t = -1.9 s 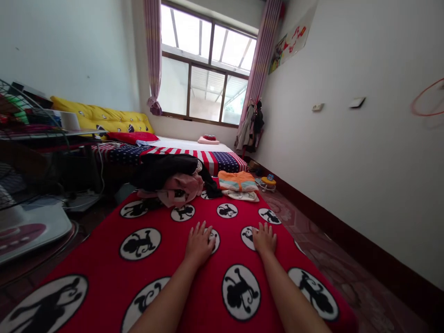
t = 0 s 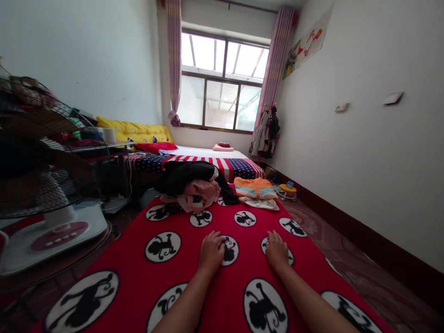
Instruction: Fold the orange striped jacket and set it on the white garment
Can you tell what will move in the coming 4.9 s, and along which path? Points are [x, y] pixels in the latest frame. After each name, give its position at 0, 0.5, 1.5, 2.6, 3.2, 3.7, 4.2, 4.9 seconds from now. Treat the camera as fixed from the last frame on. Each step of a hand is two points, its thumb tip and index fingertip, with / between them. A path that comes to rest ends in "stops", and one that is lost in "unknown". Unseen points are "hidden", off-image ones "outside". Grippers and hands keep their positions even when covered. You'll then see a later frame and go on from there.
black garment with cream lining: [187, 174] [187, 174] [197, 166] [211, 239] [217, 241] [216, 240] [247, 259] [249, 264]
left hand: [221, 244]/[226, 238] [201, 206]/[205, 192] [196, 147]/[189, 147] [195, 230]/[187, 219] [238, 280]/[247, 260] [233, 284]/[243, 272] [202, 234]/[207, 224] [194, 234]/[189, 227]
right hand: [271, 241]/[268, 233] [252, 241]/[253, 233] [252, 240]/[252, 232] [257, 233]/[254, 232] [213, 217]/[216, 204] [220, 217]/[224, 212] [305, 247]/[315, 240] [230, 234]/[226, 230]

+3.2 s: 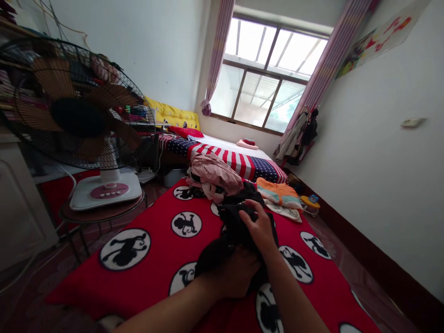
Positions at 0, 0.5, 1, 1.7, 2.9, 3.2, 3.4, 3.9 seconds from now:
black garment with cream lining: [239, 236] [238, 234] [265, 263] [267, 268] [269, 270] [272, 275] [273, 277] [278, 272]
left hand: [254, 279]/[266, 264] [253, 282]/[264, 275] [225, 225]/[231, 217] [216, 223]/[212, 214] [212, 241]/[216, 222] [211, 232]/[216, 222] [223, 247]/[226, 233] [248, 242]/[249, 232]
right hand: [241, 212]/[245, 201] [246, 214]/[248, 210] [333, 272]/[346, 269] [252, 233]/[248, 228] [249, 249]/[254, 235] [222, 285]/[233, 250] [216, 301]/[222, 261] [281, 262]/[278, 231]

